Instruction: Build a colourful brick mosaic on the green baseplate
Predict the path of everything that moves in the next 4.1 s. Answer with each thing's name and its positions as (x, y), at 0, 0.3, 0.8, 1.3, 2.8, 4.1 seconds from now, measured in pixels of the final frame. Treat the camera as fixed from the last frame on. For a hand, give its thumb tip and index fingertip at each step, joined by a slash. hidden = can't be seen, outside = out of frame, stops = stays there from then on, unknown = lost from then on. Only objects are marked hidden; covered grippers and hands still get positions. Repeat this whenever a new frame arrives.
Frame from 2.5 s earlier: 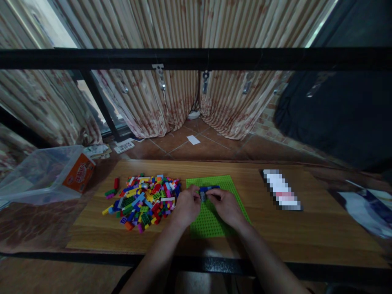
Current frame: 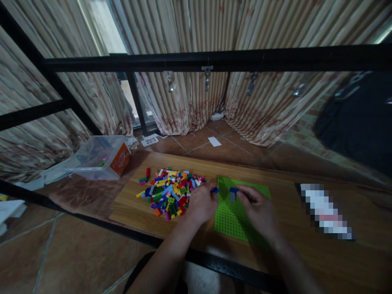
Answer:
dark blue brick: (215, 190) (225, 197) (214, 200) (206, 204) hidden hidden
grey brick: hidden hidden hidden hidden (233, 207) (247, 195)
left hand: (213, 194)/(218, 192) (220, 199)/(227, 207) (169, 183)/(173, 182) (149, 193)/(156, 188) (230, 209)/(232, 188) (228, 204)/(234, 190)
right hand: (240, 193)/(235, 188) (225, 202)/(220, 195) (218, 202)/(215, 198) (211, 205)/(206, 200) (238, 210)/(231, 206) (245, 195)/(241, 192)

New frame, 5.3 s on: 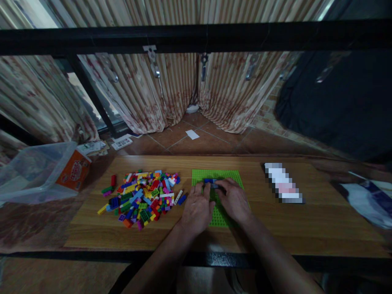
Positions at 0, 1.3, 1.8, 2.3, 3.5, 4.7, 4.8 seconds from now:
grey brick: (216, 185) (224, 186) (225, 187) (225, 186) hidden (224, 188) (224, 188)
left hand: (213, 202)/(210, 184) (216, 202)/(217, 188) (217, 202)/(220, 188) (221, 203)/(224, 189) (223, 198)/(225, 190) (226, 204)/(226, 193) (226, 204)/(227, 193)
right hand: (219, 188)/(214, 185) (224, 189)/(225, 187) (230, 185)/(227, 186) (229, 184)/(225, 188) (228, 184)/(224, 187) (229, 190)/(225, 190) (229, 190)/(225, 190)

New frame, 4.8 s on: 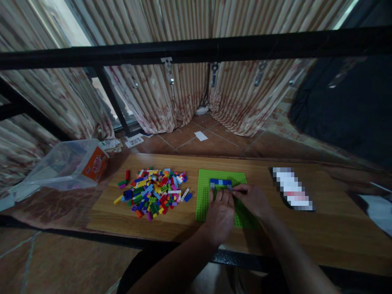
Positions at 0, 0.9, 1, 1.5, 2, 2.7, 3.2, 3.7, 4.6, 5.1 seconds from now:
long thin white plate: (185, 194) (185, 194) (185, 194) (182, 199) (184, 196) (203, 182) (223, 179) (219, 183) stops
left hand: (231, 205)/(232, 194) (164, 165)/(168, 176) (162, 164)/(166, 176) (170, 168)/(172, 178) (176, 170)/(177, 180) (201, 184)/(204, 184) (203, 184)/(207, 178) (208, 189)/(213, 181) (211, 193)/(217, 183) (209, 193)/(218, 184)
right hand: (235, 191)/(231, 191) (193, 200)/(187, 191) (190, 202)/(184, 190) (184, 202)/(180, 197) (184, 200)/(182, 198) (205, 185)/(202, 182) (226, 180)/(224, 181) (223, 183)/(221, 183) (227, 181)/(224, 179) (228, 181)/(224, 181)

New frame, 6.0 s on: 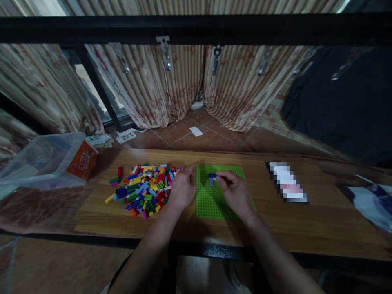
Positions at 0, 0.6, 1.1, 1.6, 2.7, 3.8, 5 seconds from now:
dark blue brick: (187, 197) (186, 198) (207, 200) (214, 196) (210, 190) stops
left hand: (193, 175)/(197, 166) (185, 173)/(188, 167) (191, 177)/(195, 173) (198, 184)/(202, 180) (205, 193)/(210, 179) (209, 189)/(210, 176) (201, 185)/(204, 178)
right hand: (219, 178)/(215, 176) (190, 200)/(185, 199) (211, 202)/(208, 201) (217, 199)/(213, 196) (214, 192)/(217, 199) (217, 189)/(214, 191) (218, 190)/(215, 193)

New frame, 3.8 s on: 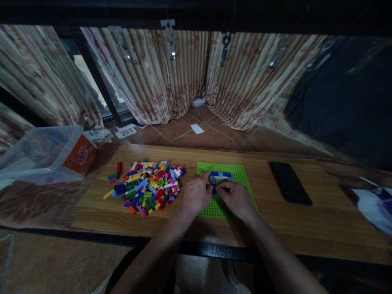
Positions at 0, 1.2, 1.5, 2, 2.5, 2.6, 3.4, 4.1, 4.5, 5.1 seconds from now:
small white brick: hidden hidden hidden hidden hidden hidden hidden (206, 187) (215, 181) (214, 183)
red brick: hidden hidden hidden hidden hidden hidden hidden (202, 178) (211, 176) (208, 184)
left hand: (210, 187)/(212, 174) (202, 183)/(205, 176) (206, 189)/(209, 194) (210, 192)/(213, 197) stops
right hand: (219, 188)/(215, 190) (220, 188)/(216, 192) (219, 191)/(216, 194) (219, 193)/(215, 195) (220, 193)/(215, 197) (220, 193)/(215, 196) (217, 192)/(214, 197) (218, 187)/(214, 184) (214, 190)/(212, 180) (215, 189)/(210, 183)

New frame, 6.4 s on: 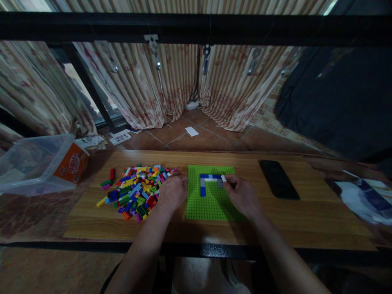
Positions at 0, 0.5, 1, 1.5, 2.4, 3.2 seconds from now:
small white brick: (224, 179) (226, 178) (224, 177) (224, 177) (219, 179) (207, 182)
left hand: (184, 182)/(187, 186) (202, 183)/(205, 177) (210, 188)/(216, 180) (212, 190)/(218, 180) (197, 184)/(199, 173) (198, 188)/(200, 177)
right hand: (226, 182)/(223, 180) (228, 181)/(225, 181) (226, 180)/(223, 180) (226, 181)/(224, 182) (222, 183)/(219, 184) (207, 187)/(205, 185)

